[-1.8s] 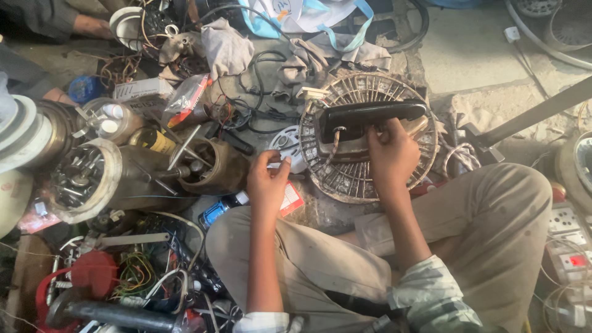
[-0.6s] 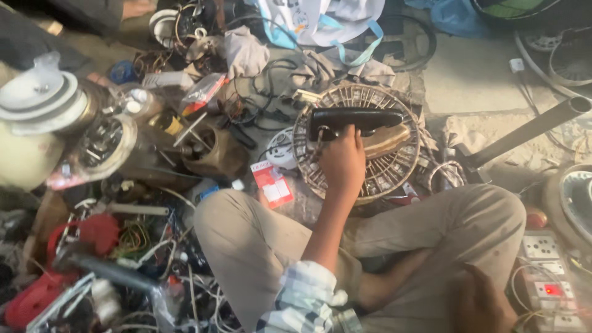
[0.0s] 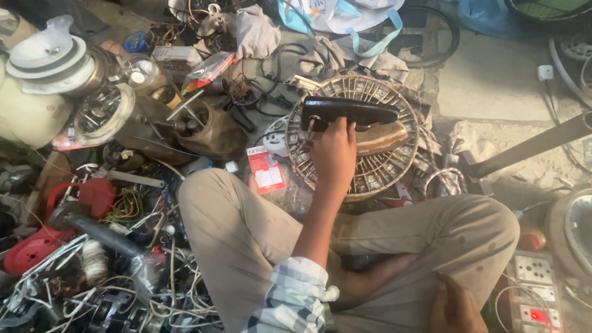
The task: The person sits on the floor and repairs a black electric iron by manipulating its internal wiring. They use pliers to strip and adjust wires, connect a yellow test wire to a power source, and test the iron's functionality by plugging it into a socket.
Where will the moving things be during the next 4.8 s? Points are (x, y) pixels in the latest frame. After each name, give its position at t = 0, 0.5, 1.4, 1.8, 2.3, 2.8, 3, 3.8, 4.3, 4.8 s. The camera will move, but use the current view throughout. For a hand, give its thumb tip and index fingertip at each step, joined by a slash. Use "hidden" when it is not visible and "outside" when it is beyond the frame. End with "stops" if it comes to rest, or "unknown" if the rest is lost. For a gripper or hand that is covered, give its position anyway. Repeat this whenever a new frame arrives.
black-handled electric iron: (352, 123) (353, 123) (353, 122) (351, 121) (351, 122) (352, 121) (351, 122) (348, 123) (344, 120) (342, 131)
left hand: (352, 125)/(346, 127) (352, 125)/(346, 125) (355, 125)/(347, 118) (352, 123)/(345, 122) (352, 123)/(344, 124) (352, 124)/(347, 121) (353, 124)/(346, 123) (349, 124)/(344, 124) (330, 136)/(328, 126) (273, 173)/(271, 166)
right hand: (441, 286)/(441, 275) (442, 286)/(441, 275) (443, 286)/(442, 275) (442, 283)/(441, 273) (442, 286)/(441, 274) (442, 285)/(440, 274) (441, 287)/(439, 276) (442, 287)/(440, 279) (428, 262)/(433, 249) (347, 135)/(347, 126)

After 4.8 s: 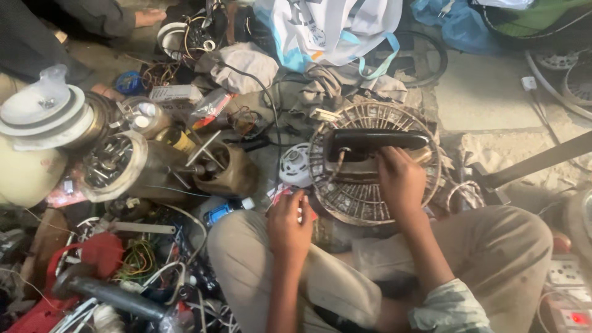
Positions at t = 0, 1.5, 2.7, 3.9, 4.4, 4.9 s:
left hand: (306, 200)/(302, 193) (345, 178)/(328, 122) (342, 174)/(327, 122) (342, 178)/(324, 118) (322, 171)/(325, 120) (325, 175)/(325, 122)
right hand: (380, 156)/(380, 147) (375, 154)/(378, 147) (394, 166)/(394, 153) (432, 159)/(447, 141) stops

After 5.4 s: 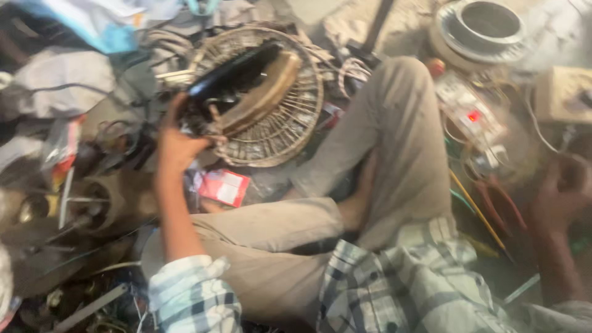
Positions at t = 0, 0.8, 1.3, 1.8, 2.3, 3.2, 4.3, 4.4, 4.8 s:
green-handled long-nose pliers: (456, 148) (456, 148) (508, 232) (330, 182) (280, 122) (289, 79) (299, 91) (317, 98) (295, 76)
left hand: (222, 141)/(187, 96) (218, 140)/(182, 95) (216, 146)/(178, 97) (223, 150)/(182, 103) (214, 152)/(174, 101) (207, 149)/(168, 96) (207, 148)/(168, 95) (207, 148)/(170, 96) (219, 147)/(177, 96)
right hand: (545, 169)/(549, 162) (448, 194)/(445, 175) (485, 213)/(476, 197) (356, 199)/(333, 181) (304, 139)/(289, 141) (321, 84)/(311, 100) (339, 101)/(330, 103) (356, 102)/(347, 97) (333, 78)/(313, 49)

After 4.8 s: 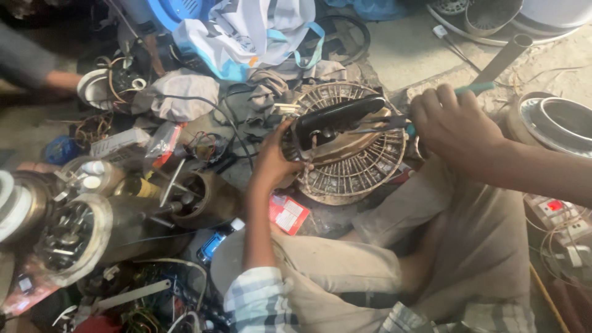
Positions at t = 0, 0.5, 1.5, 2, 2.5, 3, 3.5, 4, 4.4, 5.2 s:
green-handled long-nose pliers: (409, 122) (403, 110) (383, 154) (401, 131) (404, 113) (383, 149) (381, 157) (383, 159) (389, 178) (396, 137)
left hand: (309, 169)/(289, 119) (310, 169)/(290, 118) (305, 162)/(289, 116) (309, 166)/(290, 118) (308, 167)/(290, 116) (309, 168)/(291, 120) (307, 168)/(287, 119) (307, 167)/(288, 119) (308, 168)/(285, 118) (295, 168)/(278, 118)
right hand: (441, 131)/(430, 104) (430, 114)/(422, 92) (392, 176)/(403, 155) (416, 143)/(417, 123) (426, 123)/(422, 100) (398, 165)/(408, 153) (392, 178)/(403, 163) (386, 189)/(404, 160) (397, 196)/(387, 186) (412, 138)/(394, 151)

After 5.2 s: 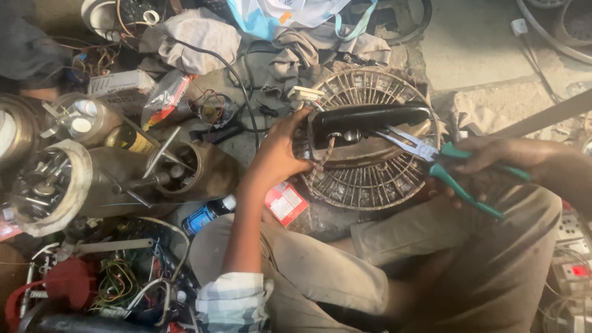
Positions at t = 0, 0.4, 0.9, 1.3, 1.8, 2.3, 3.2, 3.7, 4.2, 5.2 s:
green-handled long-nose pliers: (439, 160) (439, 162) (434, 167) (432, 161) (391, 177) (346, 158) (430, 164) (439, 144) (427, 166) (396, 192)
right hand: (460, 170)/(432, 176) (454, 167)/(433, 177) (459, 171)/(424, 180) (440, 162)/(428, 182) (396, 190)/(375, 191) (341, 161)/(324, 155) (453, 178)/(428, 186) (452, 158)/(437, 172) (432, 172)/(416, 188) (399, 219)/(372, 196)

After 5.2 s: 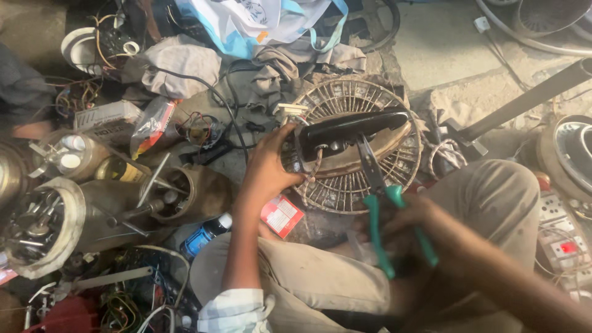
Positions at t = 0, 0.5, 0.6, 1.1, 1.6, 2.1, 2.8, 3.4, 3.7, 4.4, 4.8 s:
green-handled long-nose pliers: (382, 195) (419, 170) (420, 167) (420, 157) (419, 169) (407, 185) (406, 174) (376, 187) (341, 190) (371, 193) (406, 180)
right hand: (388, 221)/(360, 201) (444, 187)/(414, 185) (451, 183)/(421, 182) (440, 163)/(420, 171) (430, 171)/(422, 189) (428, 196)/(405, 210) (412, 181)/(410, 198) (375, 193)/(369, 207) (337, 193)/(324, 199) (373, 198)/(356, 205) (408, 183)/(402, 202)

